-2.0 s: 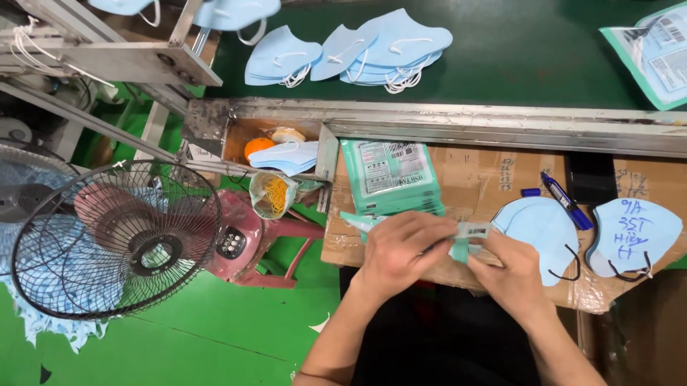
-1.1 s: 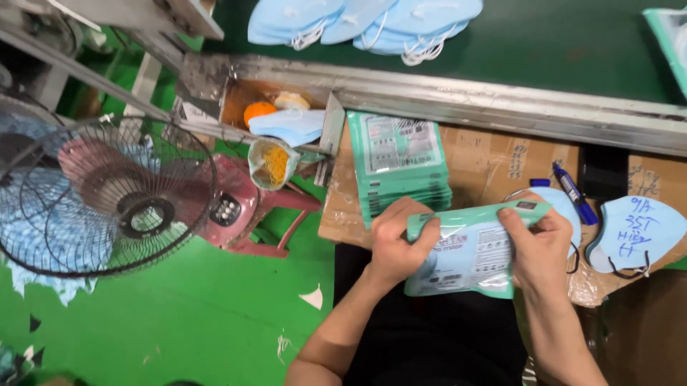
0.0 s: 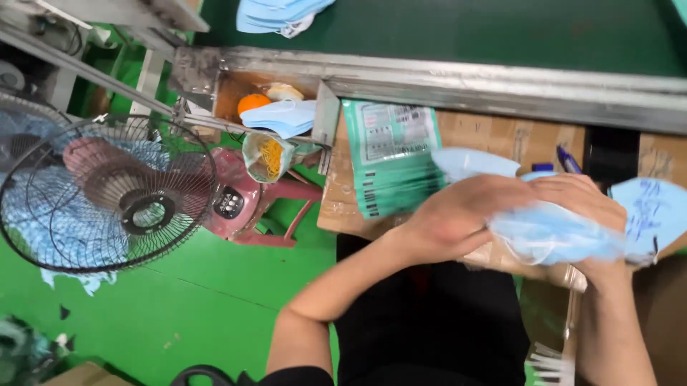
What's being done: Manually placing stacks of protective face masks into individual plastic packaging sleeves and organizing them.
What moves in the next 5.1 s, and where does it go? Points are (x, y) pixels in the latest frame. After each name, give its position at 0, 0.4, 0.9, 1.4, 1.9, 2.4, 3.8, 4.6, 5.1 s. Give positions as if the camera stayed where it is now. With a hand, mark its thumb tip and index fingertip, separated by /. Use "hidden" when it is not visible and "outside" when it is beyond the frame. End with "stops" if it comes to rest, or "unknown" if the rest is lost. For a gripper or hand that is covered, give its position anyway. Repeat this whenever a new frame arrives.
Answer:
green plastic mask sleeve: (393, 139) (393, 139) (393, 139) (393, 139) (393, 139) (401, 142) (442, 117) (445, 144) (414, 219)
stack of blue masks with white loops: (553, 233) (525, 217) (522, 225) (510, 226) (485, 217) (510, 178) (461, 179) (462, 144) (401, 224)
left hand: (501, 228)/(533, 205) (478, 228)/(478, 205) (496, 243)/(477, 183) (486, 243)/(477, 192) (467, 234)/(459, 189) (411, 178)/(413, 163) (413, 186)/(395, 169) (453, 206)/(455, 192) (403, 224)/(402, 199)
right hand: (528, 220)/(535, 186) (511, 238)/(538, 184) (508, 249)/(541, 183) (495, 244)/(530, 185) (481, 235)/(496, 204) (536, 184)/(539, 167) (477, 170)/(490, 159) (469, 185)/(464, 182) (459, 227)/(469, 212)

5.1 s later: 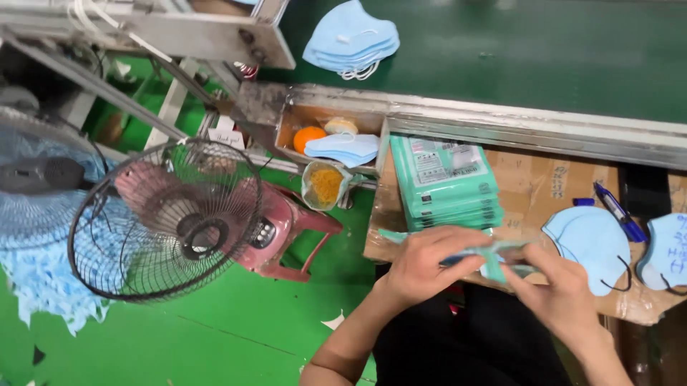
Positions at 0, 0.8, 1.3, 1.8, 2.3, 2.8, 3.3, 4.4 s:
green plastic mask sleeve: (483, 255) (558, 248) (615, 199) outside hidden hidden hidden hidden
green plastic mask sleeve: (443, 169) (443, 169) (443, 169) (443, 169) (443, 169) (443, 169) (443, 169) (533, 160)
stack of blue masks with white loops: (478, 258) (558, 253) (611, 203) outside hidden hidden hidden hidden
stack of blue masks with white loops: (351, 43) (351, 43) (351, 43) (576, 114) (583, 256) (563, 261) (543, 254) (510, 226)
left hand: (481, 259)/(482, 235) (531, 220)/(528, 217) (566, 181)/(557, 141) (538, 134)/(554, 111) (542, 275)/(544, 228) (523, 286)/(510, 222) (505, 265)/(498, 227) (476, 198)/(476, 193)
right hand: (506, 267)/(516, 253) (582, 227)/(584, 223) (648, 212)/(648, 209) (624, 195)/(671, 154) (561, 287)/(574, 230) (537, 280)/(573, 234) (531, 273)/(543, 241) (503, 221)/(507, 215)

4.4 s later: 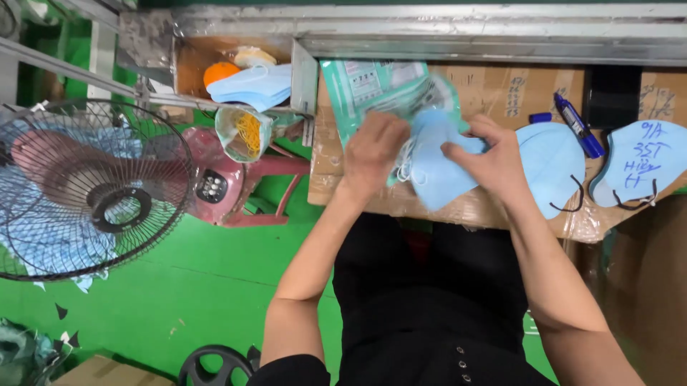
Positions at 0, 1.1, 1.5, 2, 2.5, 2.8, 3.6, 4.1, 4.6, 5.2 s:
green plastic mask sleeve: (392, 102) (495, 100) (682, 218) hidden hidden outside hidden hidden hidden hidden
stack of blue masks with white loops: (442, 159) (500, 100) (516, 186) (553, 210) (551, 226) (555, 211) hidden hidden hidden hidden
blue marker pen: (577, 125) (577, 125) (577, 125) (577, 125) (577, 125) (577, 125) (597, 115) (609, 173) (592, 162) (559, 171)
blue marker cap: (540, 117) (540, 117) (540, 117) (540, 117) (540, 117) (540, 117) (540, 117) (527, 112) (508, 159) (491, 162)
left hand: (405, 129)/(403, 123) (469, 165)/(474, 162) (496, 187)/(498, 144) (468, 177)/(468, 162) (483, 176)/(485, 176) (498, 179)/(498, 176) (530, 184)/(547, 154) (526, 127)/(532, 113) (503, 177)/(518, 156) (485, 177)/(506, 155)
right hand: (448, 147)/(455, 138) (490, 147)/(486, 144) (517, 191)/(537, 178) (586, 159)/(595, 152) (573, 165)/(577, 156) (536, 175)/(537, 168) (598, 139)/(611, 127) (608, 179)/(598, 167) (595, 157)/(578, 155) (535, 164)/(546, 162)

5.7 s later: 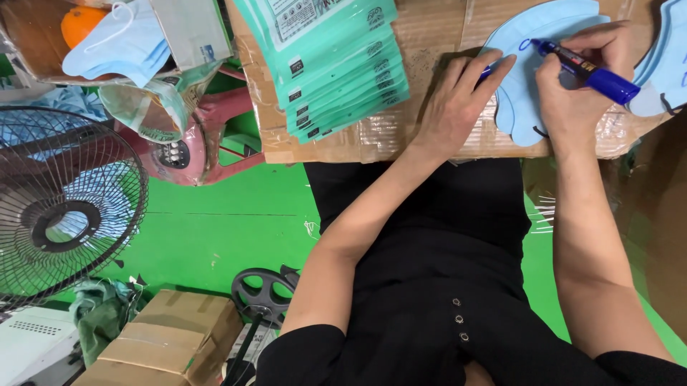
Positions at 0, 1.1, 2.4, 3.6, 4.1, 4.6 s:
blue marker pen: (586, 71) (599, 67) (592, 102) (575, 124) (574, 121) (587, 113)
left hand: (479, 88)/(509, 54) (486, 80)/(508, 53) (504, 85)/(510, 54) stops
right hand: (554, 61)/(569, 54) (568, 50)/(584, 46) (563, 81)/(577, 77) (543, 99)/(558, 98) (546, 103)/(561, 99) (559, 95)/(575, 90)

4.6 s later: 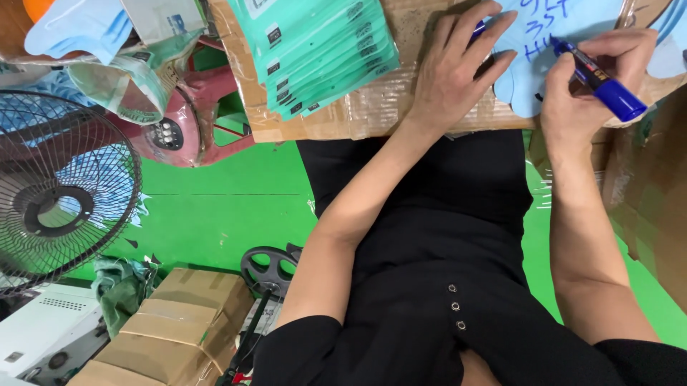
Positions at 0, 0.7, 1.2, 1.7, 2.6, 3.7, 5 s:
blue marker pen: (599, 78) (618, 69) (623, 70) (605, 75) (584, 104) hidden (592, 21)
blue marker cap: (479, 29) (481, 27) (480, 27) (481, 28) (474, 15) hidden hidden
blue mask with black loops: (553, 34) (553, 34) (553, 34) (553, 34) (553, 34) outside (674, 51)
left hand: (512, 53)/(512, 12) (512, 53)/(513, 12) (511, 53)/(512, 12) (512, 53)/(513, 13) (508, 43)/outside outside (493, 43)/(491, 11)
right hand: (570, 60)/(588, 53) (586, 45)/(606, 46) (598, 41)/(620, 42) (579, 52)/(598, 50) (561, 79)/(581, 77) outside (561, 7)/outside

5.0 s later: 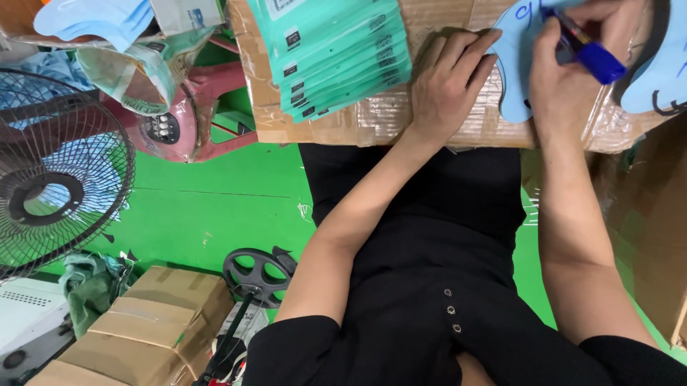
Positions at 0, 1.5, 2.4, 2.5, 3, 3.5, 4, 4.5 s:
blue marker pen: (583, 45) (588, 67) (606, 64) (594, 91) (584, 104) (591, 100) (595, 95) (607, 89)
right hand: (556, 30)/(568, 24) (561, 54)/(576, 51) (579, 44)/(598, 38) (565, 60)/(583, 56) (554, 80)/(569, 76) (557, 76)/(575, 74) (567, 70)/(582, 71) (581, 59)/(599, 63)

